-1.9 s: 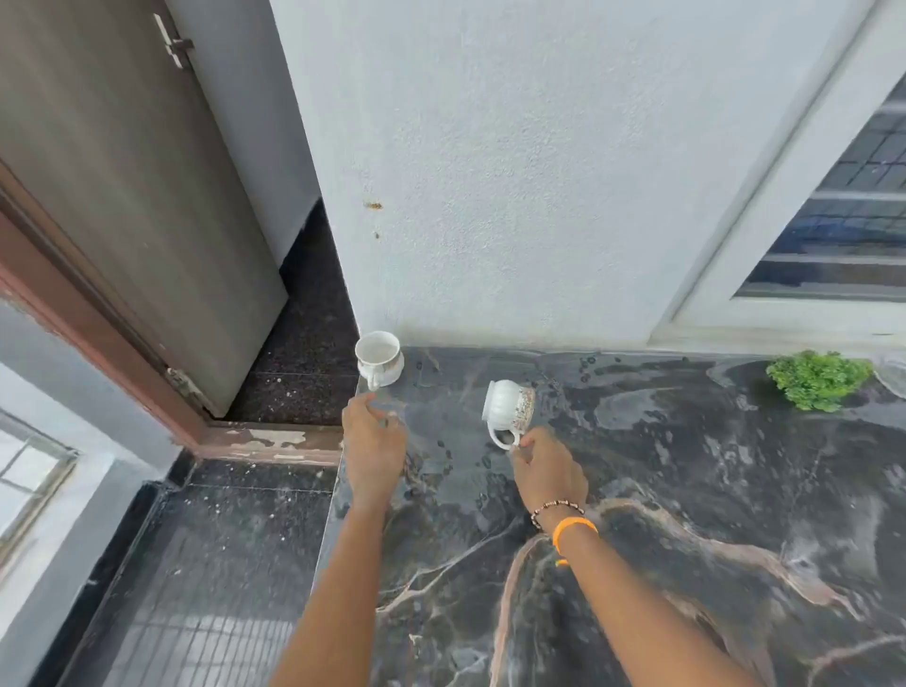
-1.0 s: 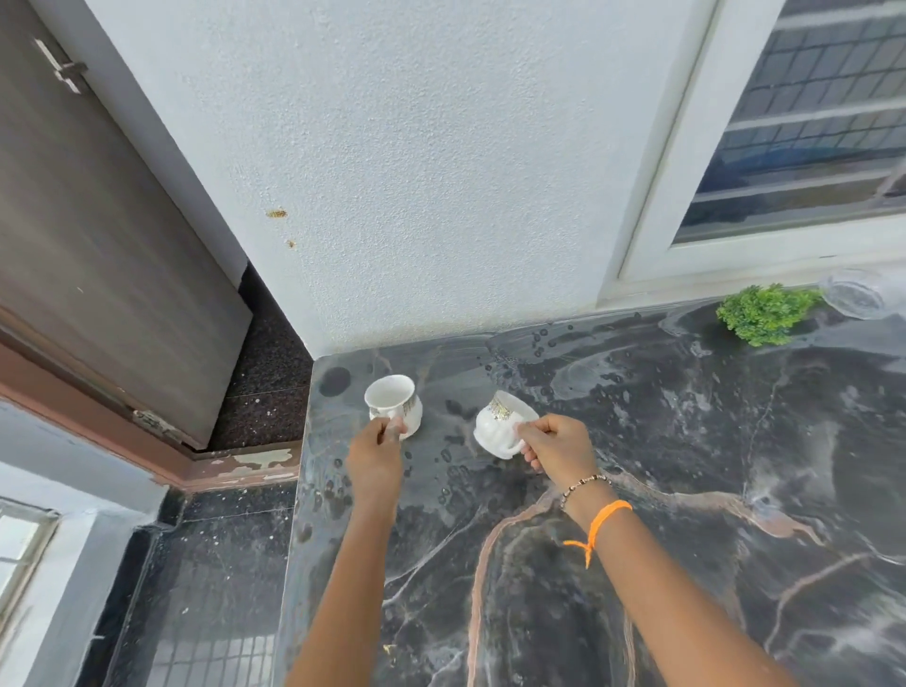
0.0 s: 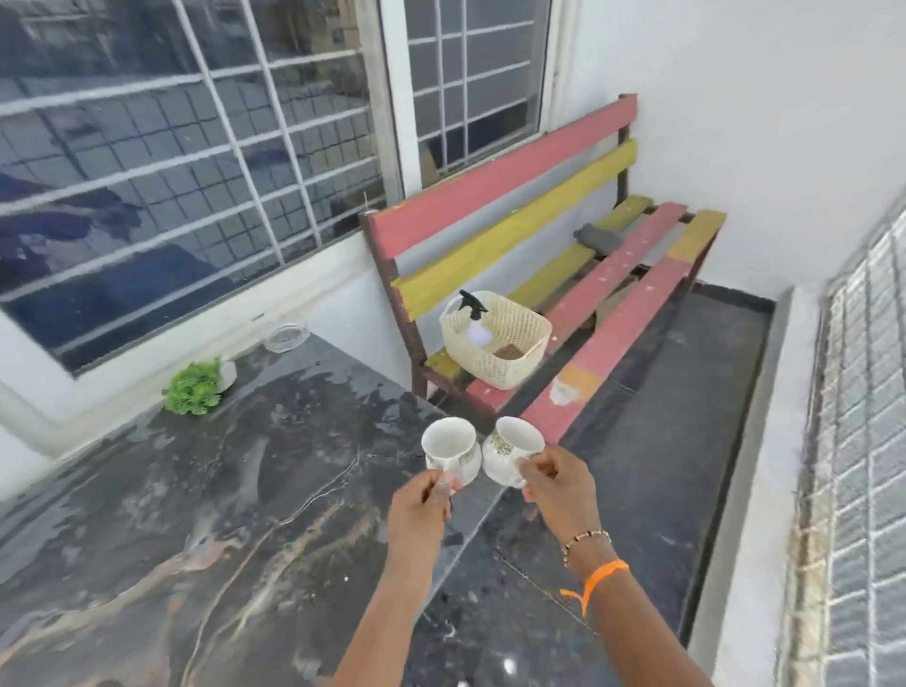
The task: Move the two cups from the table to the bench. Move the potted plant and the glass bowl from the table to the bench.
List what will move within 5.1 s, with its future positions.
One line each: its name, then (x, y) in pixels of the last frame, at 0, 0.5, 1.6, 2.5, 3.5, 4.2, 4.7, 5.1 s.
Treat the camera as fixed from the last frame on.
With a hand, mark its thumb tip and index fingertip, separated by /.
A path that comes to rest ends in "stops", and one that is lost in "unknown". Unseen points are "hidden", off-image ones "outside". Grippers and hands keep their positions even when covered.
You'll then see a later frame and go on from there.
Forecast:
white ceramic cup: (450, 449) (549, 363) (556, 390) stops
white ceramic cup: (511, 450) (589, 374) (575, 374) stops
small green potted plant: (198, 387) (198, 387) (198, 387) (198, 387) (198, 387) (194, 382) (229, 366) (327, 340)
clear glass bowl: (285, 337) (285, 337) (285, 337) (285, 337) (285, 337) (291, 346) (305, 351) (378, 333)
left hand: (448, 472)/(459, 495) (549, 384)/(556, 393) (559, 407)/(562, 411) (524, 388)/(527, 378) (260, 385)/(248, 394) (218, 362)/(223, 389) (263, 372)/(238, 380) (356, 347)/(331, 347)
right hand: (523, 463)/(533, 480) (589, 392)/(597, 399) (584, 393)/(587, 392) (537, 370)/(538, 370) (299, 366)/(288, 370) (305, 336)/(303, 334) (317, 341)/(325, 340) (393, 318)/(401, 318)

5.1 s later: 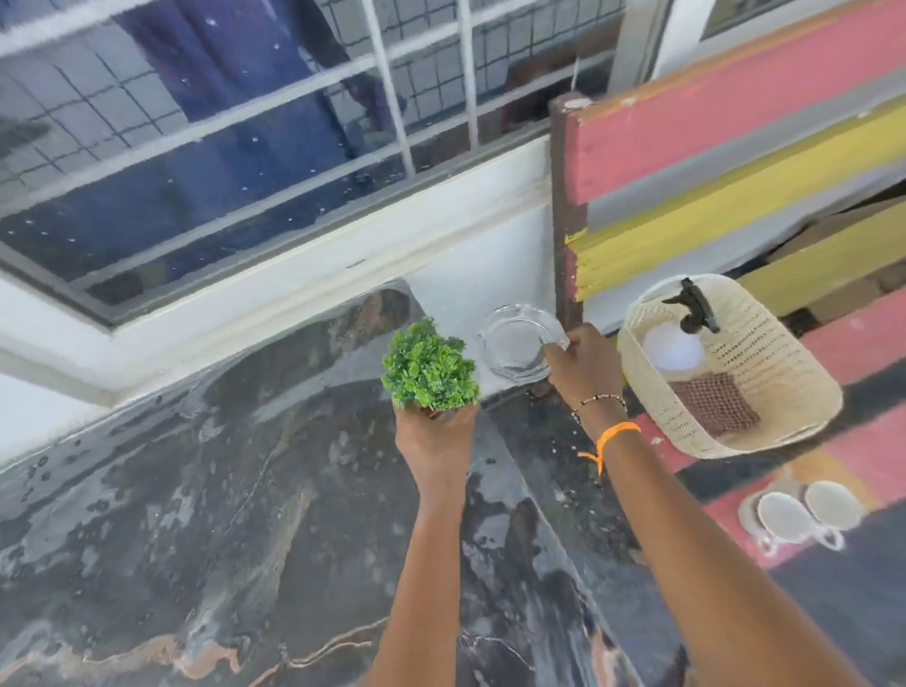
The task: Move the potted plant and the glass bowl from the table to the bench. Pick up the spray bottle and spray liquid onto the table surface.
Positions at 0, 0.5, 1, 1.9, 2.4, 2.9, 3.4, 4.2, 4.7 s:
small green potted plant: (429, 371) (809, 411) (871, 452) (870, 462) (893, 458) (893, 458) (893, 458) hidden hidden
clear glass bowl: (520, 343) (867, 418) outside outside outside outside outside hidden hidden
white spray bottle with black trigger: (677, 337) (677, 337) (677, 337) (677, 337) (677, 337) (675, 345) (762, 399) outside outside
left hand: (471, 396)/(433, 379) (861, 457)/(836, 420) (904, 477)/(866, 451) (882, 485)/(853, 447) (847, 441)/(854, 404) (749, 415)/(739, 390) (738, 454)/(734, 430) unknown
right hand: (550, 344)/(565, 338) outside outside outside (846, 388)/(837, 376) (698, 336)/(687, 321) (786, 345)/(769, 336) outside outside

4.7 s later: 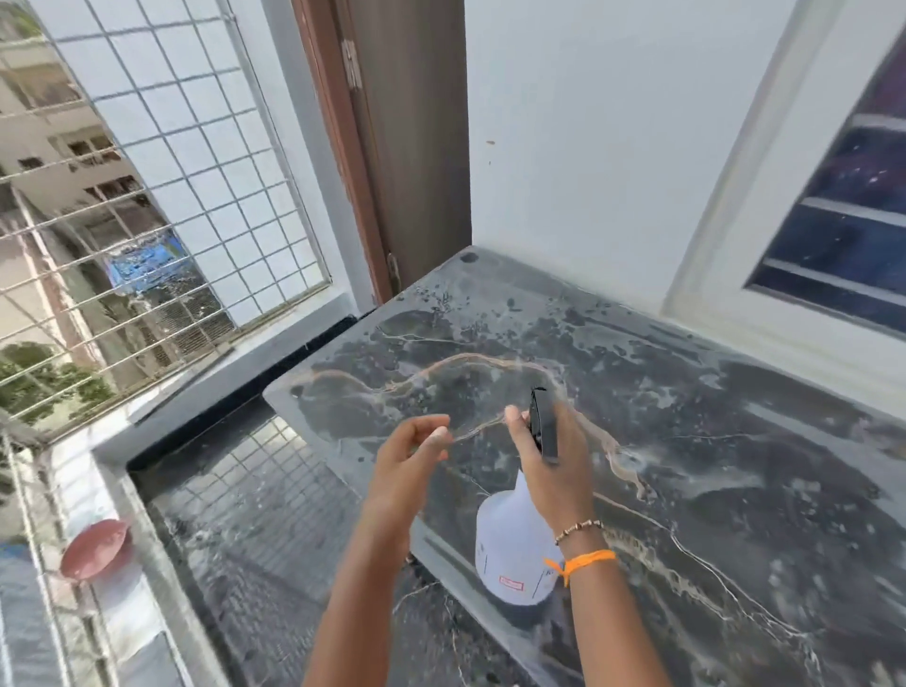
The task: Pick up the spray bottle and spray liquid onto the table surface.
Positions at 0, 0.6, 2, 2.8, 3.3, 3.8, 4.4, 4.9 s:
white spray bottle with black trigger: (517, 531) (456, 389) (583, 446) (770, 565) (517, 516) (355, 490) (437, 576) outside
left hand: (447, 430)/(457, 419) (430, 351)/(430, 332) (541, 432)/(553, 397) (639, 539)/(647, 460) (454, 464)/(442, 407) (346, 456)/(337, 413) (418, 516)/(436, 443) (527, 635)/(566, 558)
right hand: (509, 407)/(521, 433) (464, 294)/(456, 315) (641, 371)/(629, 377) (861, 498)/(864, 508) (535, 411)/(527, 416) (352, 395)/(351, 402) (472, 464)/(466, 478) (625, 584)/(619, 604)

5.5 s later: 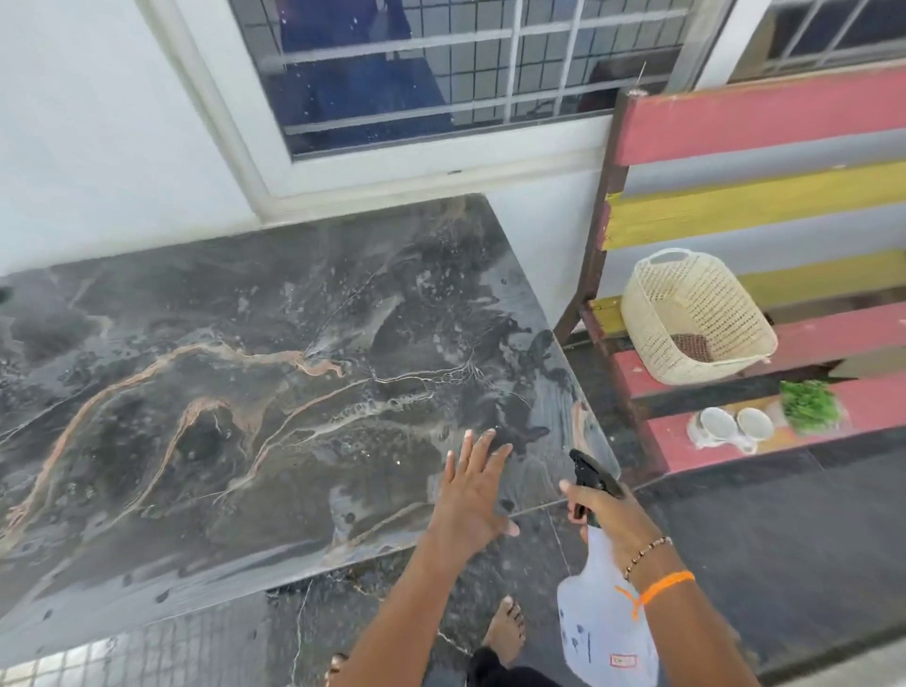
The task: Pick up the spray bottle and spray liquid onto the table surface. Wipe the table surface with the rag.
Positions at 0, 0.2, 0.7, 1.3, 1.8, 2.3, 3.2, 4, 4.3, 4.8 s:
white spray bottle with black trigger: (604, 609) (622, 602) (576, 452) (603, 386) (717, 284) (671, 294) (669, 297) (669, 297) (669, 297) hidden
red checkered rag: (689, 347) (689, 347) (689, 347) (689, 347) (689, 347) (689, 347) (686, 336) (694, 267) (644, 309) (408, 539)
left hand: (510, 517)/(504, 435) (524, 517)/(522, 441) (521, 401)/(501, 343) (555, 363)/(538, 321) (698, 297)/(690, 275) (697, 309)/(682, 294) (678, 320)/(675, 305) (653, 283)/(665, 294) (587, 311)/(619, 305) (353, 528)/(391, 493)
right hand: (558, 487)/(563, 494) (583, 481)/(592, 483) (534, 340)/(541, 355) (584, 277)/(582, 289) (714, 231)/(724, 255) (689, 287)/(685, 281) (698, 353)/(687, 332) (677, 318)/(675, 318) (599, 309)/(600, 296) (407, 459)/(410, 472)

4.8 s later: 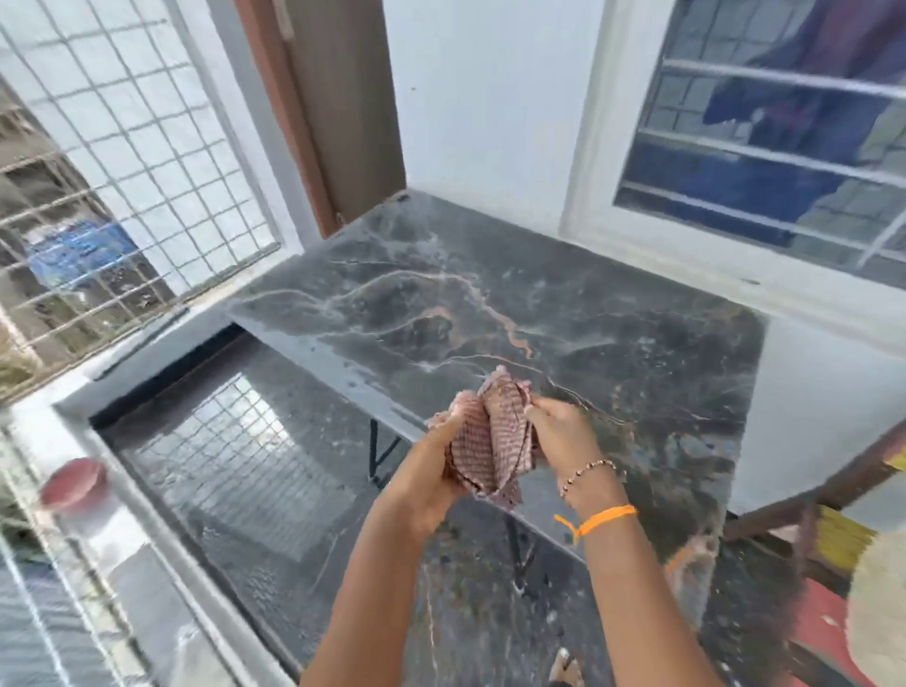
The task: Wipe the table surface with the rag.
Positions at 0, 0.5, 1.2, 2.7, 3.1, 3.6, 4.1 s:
red checkered rag: (490, 436) (308, 386) (337, 258) (379, 226) (365, 213) (407, 217) (411, 193)
left hand: (467, 405)/(501, 410) (307, 349)/(336, 366) (330, 267)/(340, 276) (323, 249)/(325, 228) (339, 243)/(336, 225) (359, 245)/(347, 221) (361, 249)/(351, 222)
right hand: (525, 413)/(520, 427) (325, 374)/(308, 374) (353, 260)/(354, 245) (380, 252)/(401, 241) (351, 226)/(358, 212) (404, 239)/(421, 228) (397, 198)/(409, 185)

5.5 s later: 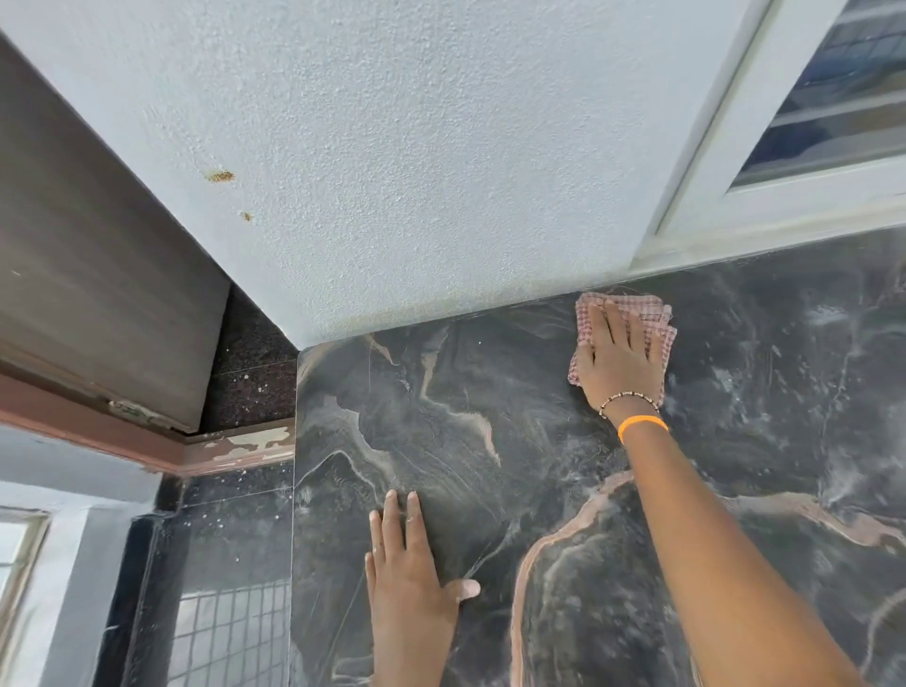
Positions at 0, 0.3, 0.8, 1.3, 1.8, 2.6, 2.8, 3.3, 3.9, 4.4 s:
red checkered rag: (623, 340) (532, 411) (653, 448) (551, 502) (850, 432) (816, 337) (843, 398) (645, 316) outside (775, 402)
left hand: (476, 562)/(398, 481) (474, 566)/(398, 487) (576, 657)/(459, 517) (533, 627)/(459, 516) (709, 573)/(620, 468) (744, 521)/(640, 430) (738, 520)/(640, 428) (761, 510)/(674, 412) (806, 515)/(715, 408) outside/(746, 446)
right hand: (589, 344)/(596, 306) (492, 426)/(496, 376) (623, 463)/(620, 412) (514, 541)/(504, 482) (807, 450)/(803, 400) (781, 355)/(777, 312) (793, 408)/(790, 365) (623, 334)/(603, 294) (853, 338)/(864, 297) (759, 449)/(727, 395)

